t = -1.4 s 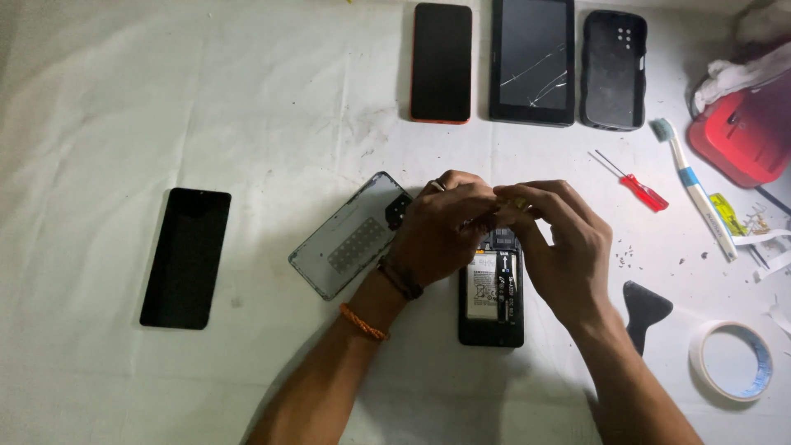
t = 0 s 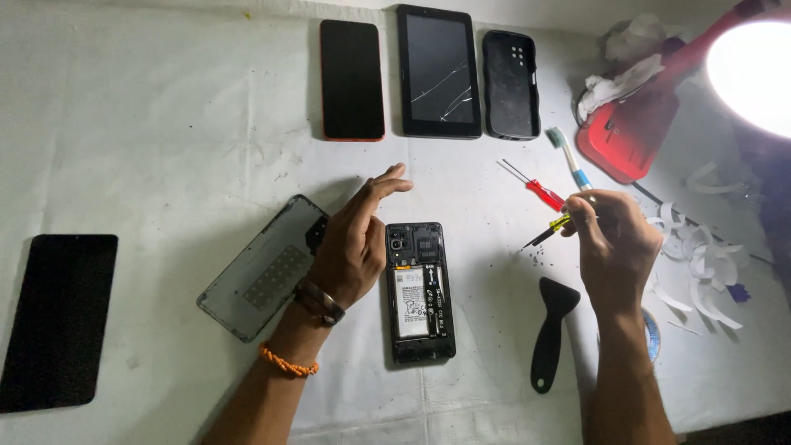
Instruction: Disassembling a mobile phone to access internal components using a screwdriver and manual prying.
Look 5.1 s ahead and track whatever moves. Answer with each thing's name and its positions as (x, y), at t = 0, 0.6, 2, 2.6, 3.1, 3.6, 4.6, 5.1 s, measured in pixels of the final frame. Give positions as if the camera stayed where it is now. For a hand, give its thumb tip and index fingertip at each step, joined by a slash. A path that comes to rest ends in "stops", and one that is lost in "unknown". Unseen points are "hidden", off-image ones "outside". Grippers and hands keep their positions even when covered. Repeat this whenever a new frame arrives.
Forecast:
yellow and black screwdriver: (560, 224) (557, 225) (415, 242) (412, 236) (412, 236) (412, 244) stops
right hand: (571, 196)/(576, 203) (567, 198)/(572, 204) (420, 226)/(430, 222) (418, 222)/(425, 216) (417, 222)/(426, 217) (415, 229)/(423, 223) (414, 230)/(422, 225) (421, 227)/(422, 218)

